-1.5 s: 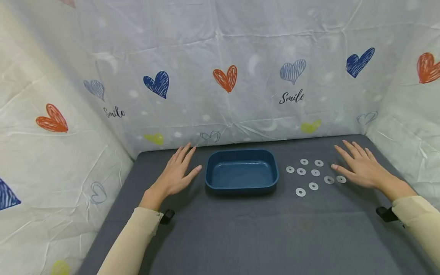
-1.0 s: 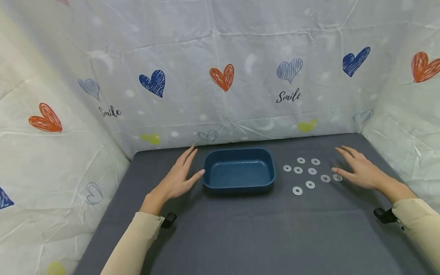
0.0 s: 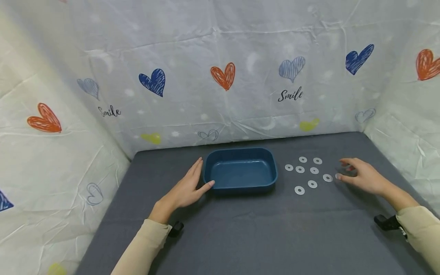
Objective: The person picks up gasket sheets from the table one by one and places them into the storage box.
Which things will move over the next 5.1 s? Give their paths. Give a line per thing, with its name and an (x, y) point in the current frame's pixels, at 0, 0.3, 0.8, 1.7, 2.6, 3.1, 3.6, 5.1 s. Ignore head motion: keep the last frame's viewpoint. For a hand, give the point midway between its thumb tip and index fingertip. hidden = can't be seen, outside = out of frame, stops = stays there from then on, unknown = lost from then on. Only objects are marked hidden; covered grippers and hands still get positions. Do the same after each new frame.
small silver ring gasket: (340, 176) (340, 176) (340, 176) (339, 178) (340, 178) (340, 174) (328, 164) (293, 161)
right hand: (321, 167) (322, 171) (321, 176) (322, 178) (321, 177) (322, 173) (311, 166) (276, 162)

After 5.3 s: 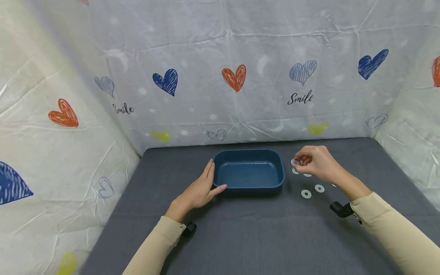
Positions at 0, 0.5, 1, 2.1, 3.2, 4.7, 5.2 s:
small silver ring gasket: (296, 163) (283, 160) (271, 159) (248, 163) (233, 164) (234, 171) (235, 170)
right hand: (279, 164) (266, 161) (255, 160) (232, 163) (218, 163) (219, 168) (221, 167)

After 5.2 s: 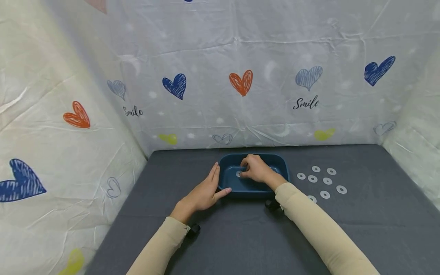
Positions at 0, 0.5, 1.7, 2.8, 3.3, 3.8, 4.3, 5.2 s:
right hand: (226, 169) (231, 168) (248, 174) (277, 182) (287, 190) (291, 195) (293, 197) (295, 196)

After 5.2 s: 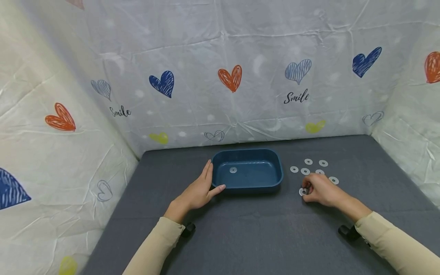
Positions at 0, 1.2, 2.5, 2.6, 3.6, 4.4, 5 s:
small silver ring gasket: (303, 192) (303, 191) (305, 191) (304, 191) (305, 189) (304, 184) (302, 177)
right hand: (288, 190) (285, 191) (286, 191) (288, 191) (288, 190) (287, 185) (285, 178)

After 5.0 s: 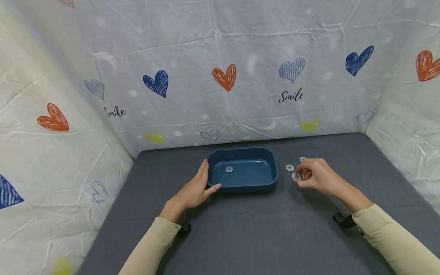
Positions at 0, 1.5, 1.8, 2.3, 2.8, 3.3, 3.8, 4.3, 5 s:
small silver ring gasket: (296, 176) (270, 169) (265, 167) (256, 166) (247, 167) (239, 168) (231, 169) (226, 171) (223, 176)
right hand: (280, 177) (255, 170) (251, 169) (242, 167) (233, 168) (224, 169) (217, 169) (212, 171) (209, 175)

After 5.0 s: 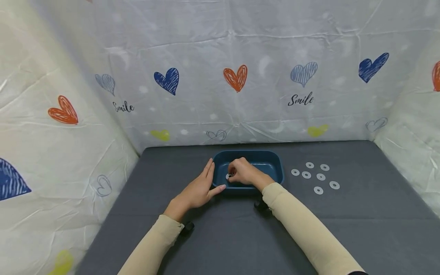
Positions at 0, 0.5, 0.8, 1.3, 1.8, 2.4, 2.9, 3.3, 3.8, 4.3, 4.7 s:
right hand: (214, 176) (215, 172) (215, 173) (215, 173) (225, 171) (232, 176) (244, 179) (258, 181) (274, 183) (288, 186) (295, 188)

